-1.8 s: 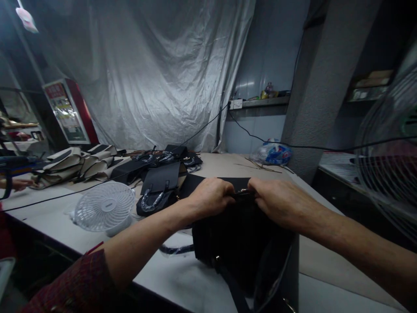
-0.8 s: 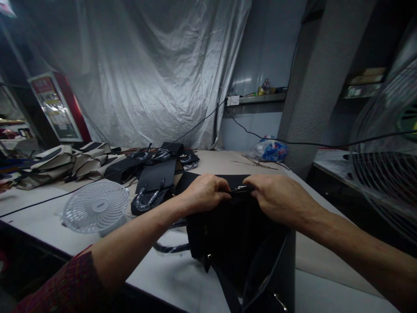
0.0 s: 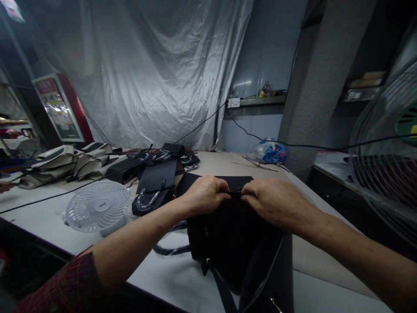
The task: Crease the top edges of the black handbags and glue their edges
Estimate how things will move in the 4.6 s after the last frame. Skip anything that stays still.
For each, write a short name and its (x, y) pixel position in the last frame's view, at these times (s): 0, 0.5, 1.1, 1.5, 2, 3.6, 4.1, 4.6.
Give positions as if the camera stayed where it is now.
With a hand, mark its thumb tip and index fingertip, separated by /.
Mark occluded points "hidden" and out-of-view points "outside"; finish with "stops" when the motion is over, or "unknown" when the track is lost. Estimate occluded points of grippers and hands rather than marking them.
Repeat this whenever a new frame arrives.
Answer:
black handbag: (240, 248) (239, 246) (240, 246) (242, 248) (241, 247) (240, 252) (271, 259) (266, 256)
left hand: (228, 197)/(230, 199) (228, 198)/(230, 200) (231, 200)/(231, 202) (241, 196)/(242, 195) (244, 197)/(249, 192) (228, 191)/(232, 192) (217, 192)/(225, 175) (244, 197)/(253, 190)
right hand: (246, 195)/(244, 199) (247, 198)/(247, 207) (248, 190)/(253, 198) (251, 190)/(254, 196) (259, 191)/(260, 196) unknown

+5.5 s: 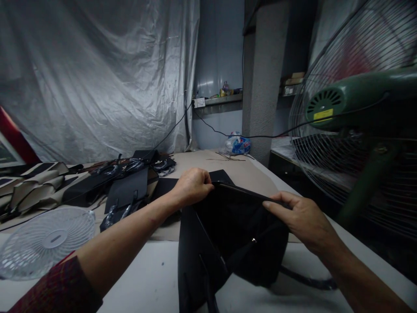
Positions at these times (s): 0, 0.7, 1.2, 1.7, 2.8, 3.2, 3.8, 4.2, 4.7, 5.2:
black handbag: (229, 239) (225, 234) (224, 233) (241, 237) (236, 235) (235, 234) (240, 235) (240, 234) (238, 235) (243, 236)
left hand: (210, 187)/(209, 189) (206, 188)/(207, 190) (206, 186)/(205, 189) (209, 209)/(215, 190) (188, 207)/(195, 196) (193, 201)/(196, 195) (202, 193)/(203, 194) (199, 199)/(203, 192) (201, 199)/(203, 193) (200, 197)/(200, 194)
right hand: (263, 202)/(266, 207) (242, 190)/(247, 195) (221, 187)/(222, 190) (231, 191)/(233, 194) (233, 191)/(234, 196) (224, 193)/(221, 187) (221, 189)/(221, 191) (223, 191)/(221, 191) stops

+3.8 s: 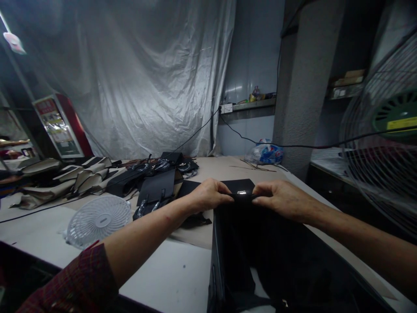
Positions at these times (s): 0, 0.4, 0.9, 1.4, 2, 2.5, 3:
black handbag: (277, 256) (277, 256) (275, 256) (282, 259) (283, 258) (279, 259) (280, 264)
right hand: (254, 200)/(254, 202) (257, 202)/(254, 202) (258, 203)/(252, 202) (258, 203)/(253, 203) (250, 202)/(249, 203) (237, 198)/(241, 202) (246, 199)/(246, 203)

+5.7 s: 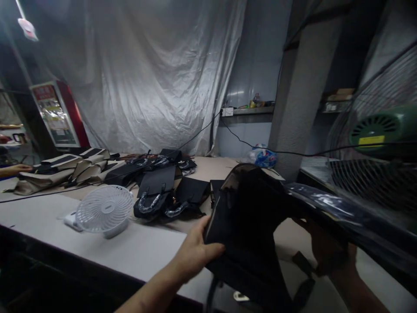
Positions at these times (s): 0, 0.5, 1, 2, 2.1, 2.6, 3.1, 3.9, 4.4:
black handbag: (261, 230) (317, 257) (324, 256) (297, 259) (296, 259) (290, 253) (288, 251) stops
left hand: (228, 252)/(225, 221) (242, 232)/(254, 226) (260, 246)/(259, 212) (242, 223)/(239, 210) (242, 223)/(239, 210) (242, 222)/(241, 212) (242, 220)/(240, 211) (239, 212)/(235, 214) (241, 203)/(242, 202)

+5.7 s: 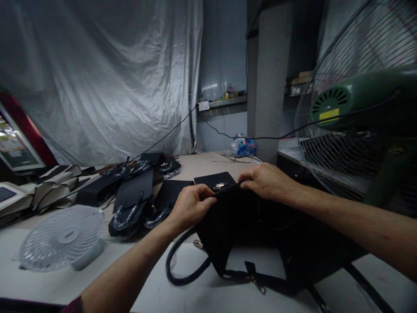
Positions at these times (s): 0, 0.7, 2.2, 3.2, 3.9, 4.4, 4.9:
black handbag: (267, 233) (271, 232) (269, 228) (265, 225) (262, 226) (255, 225) (252, 225)
left hand: (215, 199)/(215, 199) (232, 189)/(231, 191) (228, 185)/(227, 186) (253, 188)/(251, 188) (259, 185)/(251, 178) (251, 176)/(247, 178) (249, 176)/(247, 178)
right hand: (244, 185)/(240, 186) (248, 183)/(244, 182) (279, 170)/(277, 166) (307, 189)/(302, 183) (305, 188)/(302, 186) (306, 188)/(301, 186) (303, 185)/(300, 188)

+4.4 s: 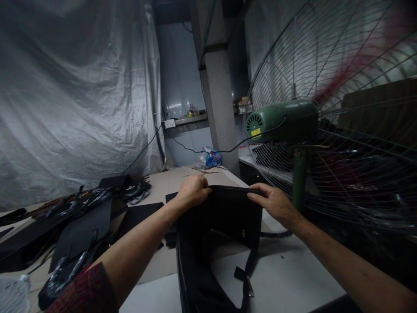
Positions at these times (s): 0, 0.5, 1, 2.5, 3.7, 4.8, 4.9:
black handbag: (216, 239) (215, 240) (214, 237) (231, 249) stops
left hand: (209, 191)/(207, 193) (208, 191)/(207, 193) (207, 191)/(205, 192) (212, 212)/(211, 207) (214, 200)/(208, 202) (214, 201)/(208, 201) (214, 208)/(207, 198)
right hand: (249, 195)/(247, 193) (248, 192)/(247, 195) (229, 189)/(231, 192) (235, 199)/(242, 207) (232, 200)/(240, 208) (220, 198)/(225, 204) (222, 198)/(226, 203)

